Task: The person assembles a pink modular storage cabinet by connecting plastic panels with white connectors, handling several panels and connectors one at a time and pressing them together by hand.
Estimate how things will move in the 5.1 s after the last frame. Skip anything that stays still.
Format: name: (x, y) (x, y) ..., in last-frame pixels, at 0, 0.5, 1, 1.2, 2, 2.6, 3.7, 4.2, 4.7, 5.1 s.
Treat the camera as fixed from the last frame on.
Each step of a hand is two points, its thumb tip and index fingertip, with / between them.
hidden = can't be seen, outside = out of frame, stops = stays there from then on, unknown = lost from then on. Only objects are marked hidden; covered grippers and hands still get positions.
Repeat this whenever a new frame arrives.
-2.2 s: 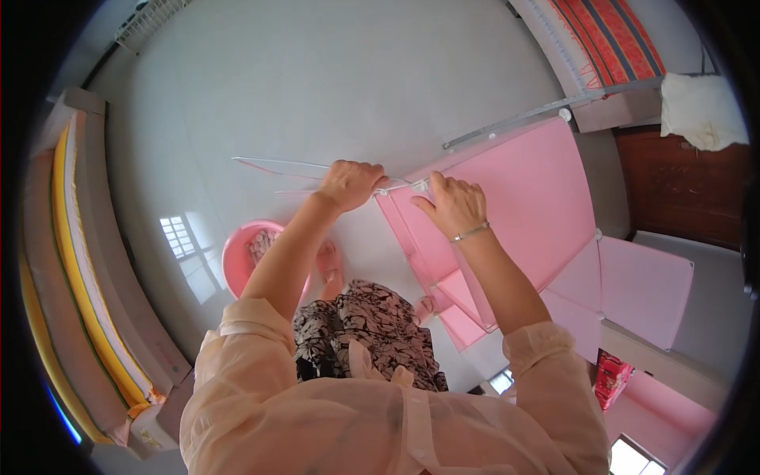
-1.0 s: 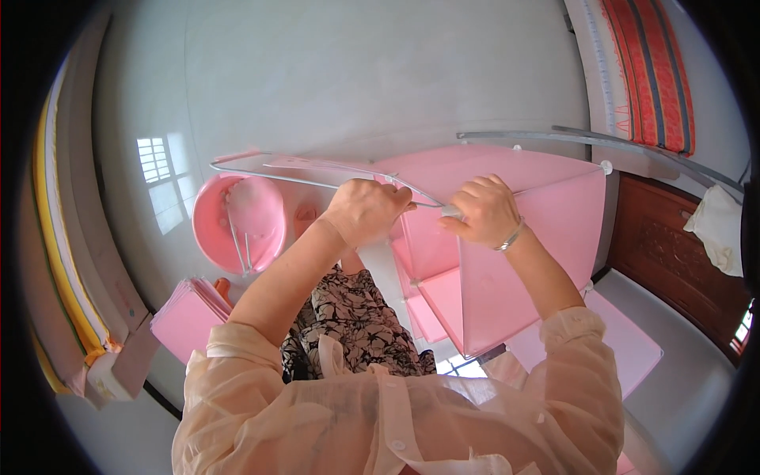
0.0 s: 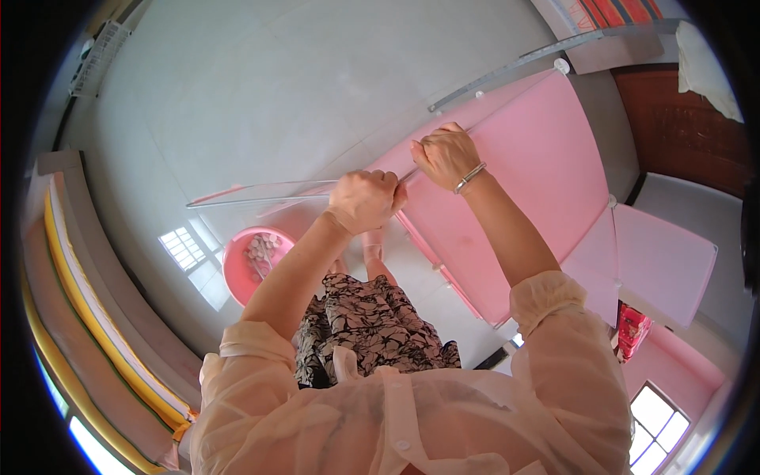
pink modular storage cabinet: (517, 202) (526, 241) (524, 270) (543, 288) (546, 238) (546, 238) (575, 222) (574, 250) (563, 250) (563, 287)
wire door frame with pink handle: (291, 192) (317, 221) (318, 252) (355, 283) (438, 312) (431, 315) (470, 300) (474, 307) (476, 325) (460, 363)
left hand: (399, 189)/(383, 191) (334, 222)/(321, 220) (339, 251)/(317, 249) (364, 287)/(342, 282) (387, 365)/(383, 346) (386, 377)/(369, 353) (364, 150)/(355, 146) (569, 207)/(542, 208) (560, 231)/(549, 219) (509, 284)/(498, 277)
right hand: (413, 143)/(432, 158) (445, 182)/(456, 198) (450, 221)/(459, 234) (472, 246)/(479, 255) (433, 306)/(434, 302) (430, 307)/(430, 306) (474, 313)/(471, 315) (488, 283)/(483, 286) (460, 330)/(449, 333) (429, 392)/(413, 400)

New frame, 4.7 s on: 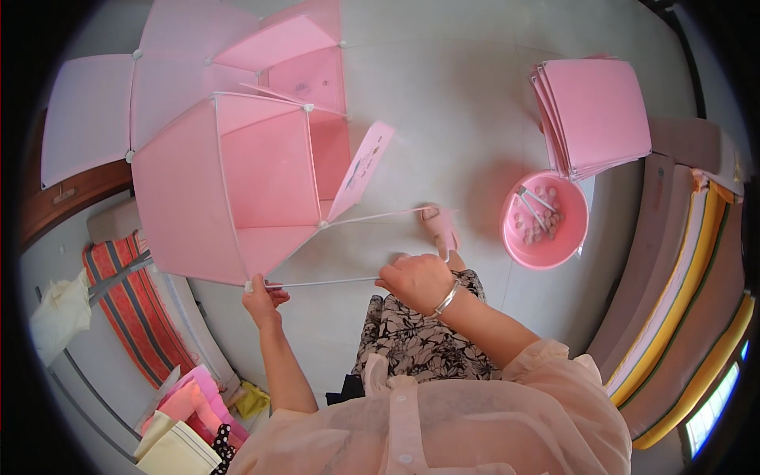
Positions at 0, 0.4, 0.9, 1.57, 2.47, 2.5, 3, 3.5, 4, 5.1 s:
pink modular storage cabinet: (243, 166) (249, 168) (235, 230) (257, 188) (260, 186) (259, 184) (255, 185) (265, 178) (289, 172) (275, 143)
wire door frame with pink handle: (368, 249) (411, 235) (446, 257) (451, 244) (449, 250) (446, 250) (433, 241) (458, 241) (516, 173) (450, 286)
left hand: (257, 273)/(266, 280) (318, 273)/(327, 285) (273, 316)/(281, 316) (205, 266)/(224, 282) (205, 272)/(216, 281) (203, 272)/(214, 280) (203, 276)/(211, 280) (209, 273)/(220, 279) (219, 272)/(243, 286) (387, 220)/(391, 199)
right hand: (384, 283)/(398, 277) (474, 239)/(497, 246) (472, 241)/(480, 232) (372, 212)/(403, 215) (357, 219)/(386, 226) (354, 220)/(384, 226) (346, 219)/(374, 227) (370, 214)/(395, 222) (440, 175)/(450, 173) (411, 262)/(418, 258)

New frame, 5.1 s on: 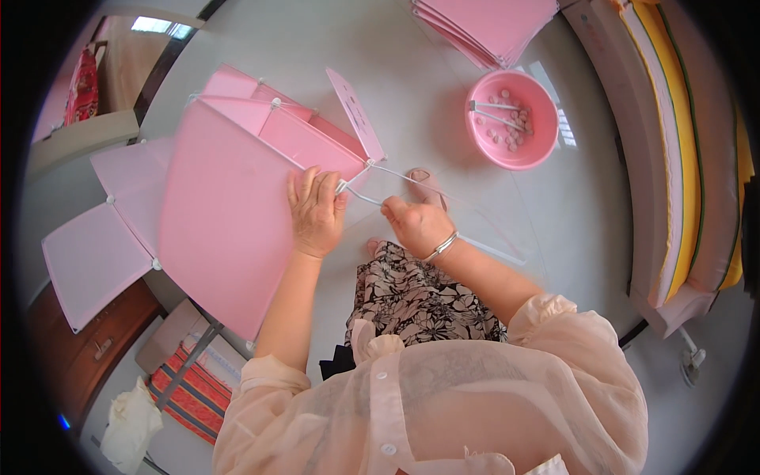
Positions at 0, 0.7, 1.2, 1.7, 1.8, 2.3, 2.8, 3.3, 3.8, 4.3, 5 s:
pink modular storage cabinet: (243, 196) (293, 28) (455, 103) (439, 96) (436, 98) (436, 89) (434, 100) (437, 97) (448, 100) (417, 103) (392, 102)
wire door frame with pink handle: (433, 216) (370, 171) (261, 213) (268, 202) (266, 200) (271, 178) (274, 160) (263, 173) (252, 155) (234, 134) (182, 156)
left hand: (345, 193)/(338, 176) (317, 86)/(315, 83) (304, 174)/(320, 186) (305, 139)/(327, 154) (304, 139)/(326, 152) (315, 114)/(336, 124) unknown
right hand: (388, 215)/(393, 210) (322, 125)/(327, 126) (281, 191)/(283, 198) (314, 173)/(309, 174) (313, 173)/(307, 173) (328, 150)/(316, 154) (317, 148)/(304, 149) (306, 149)/(295, 150) (301, 119)/(289, 131) (260, 110)/(254, 121) (213, 130)/(213, 132)

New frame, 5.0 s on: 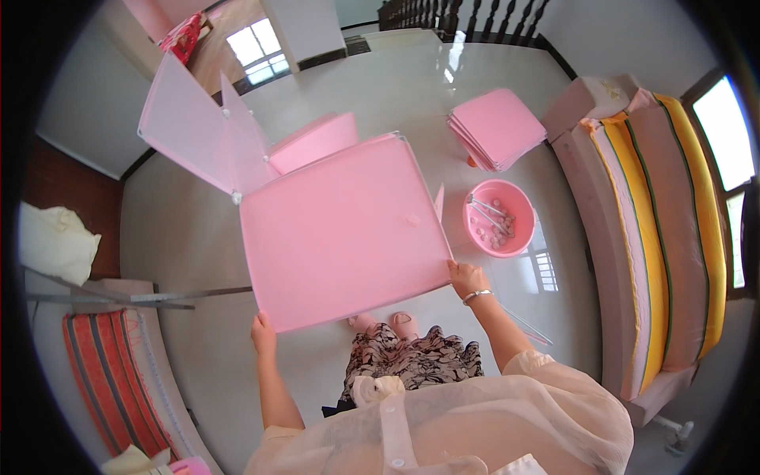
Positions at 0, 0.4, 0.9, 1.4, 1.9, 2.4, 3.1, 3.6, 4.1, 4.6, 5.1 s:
pink modular storage cabinet: (338, 226) (381, 252) (385, 258) (385, 258) (385, 258) (385, 258) (332, 229) (345, 218) (374, 220) (382, 212) (374, 238)
wire door frame with pink handle: (511, 321) (525, 342) (576, 272) stops
translucent pink square panel: (188, 128) (188, 128) (188, 128) (188, 128) (188, 128) (188, 128) (275, 153) (257, 122) (388, 153) (453, 254) (455, 292)
left hand: (262, 312)/(266, 319) (316, 364)/(317, 370) (308, 395)/(308, 393) (242, 372)/(245, 373) (219, 286)/(220, 288) (220, 173)/(221, 169) (242, 143)/(242, 136) (251, 145)/(251, 136) (253, 141)/(256, 132) (269, 143)/(272, 138) (341, 195)/(363, 210)
right hand: (451, 261)/(457, 276) (499, 294)/(502, 304) (387, 347)/(402, 333) (343, 366)/(334, 350) (268, 265)/(273, 254) (158, 125)/(169, 112) (177, 73)/(184, 70) outside/(294, 2) unknown

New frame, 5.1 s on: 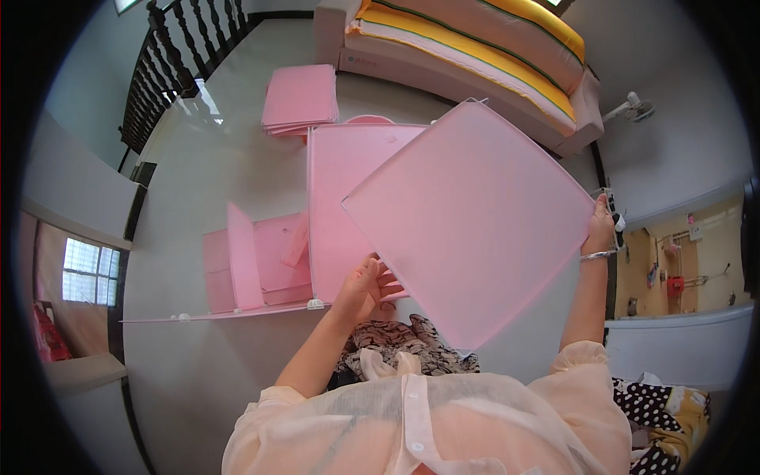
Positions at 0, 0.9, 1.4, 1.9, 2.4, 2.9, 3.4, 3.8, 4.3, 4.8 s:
translucent pink square panel: (469, 220) (558, 209) (514, 118) (472, 82) (432, 64) (361, 81) (330, 89) stops
left hand: (378, 262)/(391, 252) (567, 198)/(564, 197) (539, 112)/(535, 110) (510, 69)/(505, 69) (491, 66)/(489, 67) (460, 63)/(457, 65) (431, 49)/(430, 53) (391, 21)/(391, 23) (369, 24)/(369, 29) (355, 24)/(357, 29)
right hand: (603, 193)/(587, 205) (626, 217)/(618, 214) (579, 130)/(570, 124) (541, 66)/(533, 64) (484, 32)/(475, 32) (403, 42)/(399, 44) (411, 62)/(411, 68) (370, 23)/(370, 26) (350, 12)/(350, 15) (304, 11)/(304, 12)

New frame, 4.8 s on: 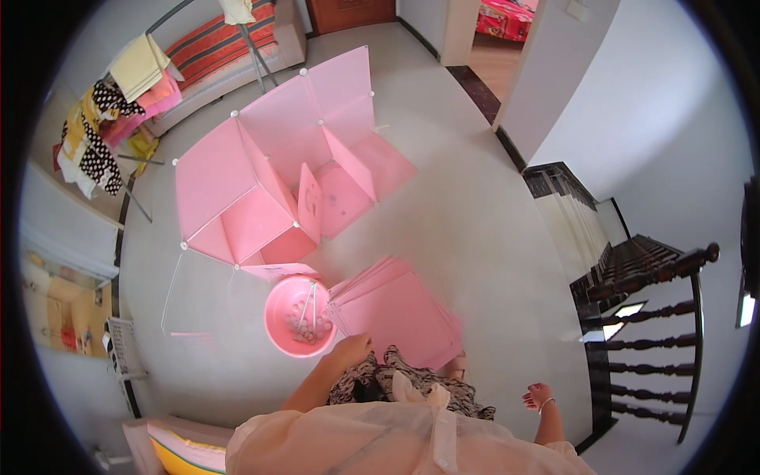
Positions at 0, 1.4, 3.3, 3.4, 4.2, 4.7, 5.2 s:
white round connector: (303, 71) (303, 71) (303, 71) (303, 71) (320, 55) (332, 46) hidden
left hand: (373, 345)/(367, 344) (488, 306)/(479, 310) (400, 117)/(398, 123) (366, 106)/(365, 111) (299, 74)/(301, 80) (321, 67)/(324, 68) (312, 81)/(306, 83)
right hand: (529, 387)/(528, 388) (583, 290)/(580, 294) (423, 70)/(426, 75) (379, 59)/(382, 62) (316, 70)/(320, 68) (337, 56)/(335, 54) (324, 76)/(326, 73)

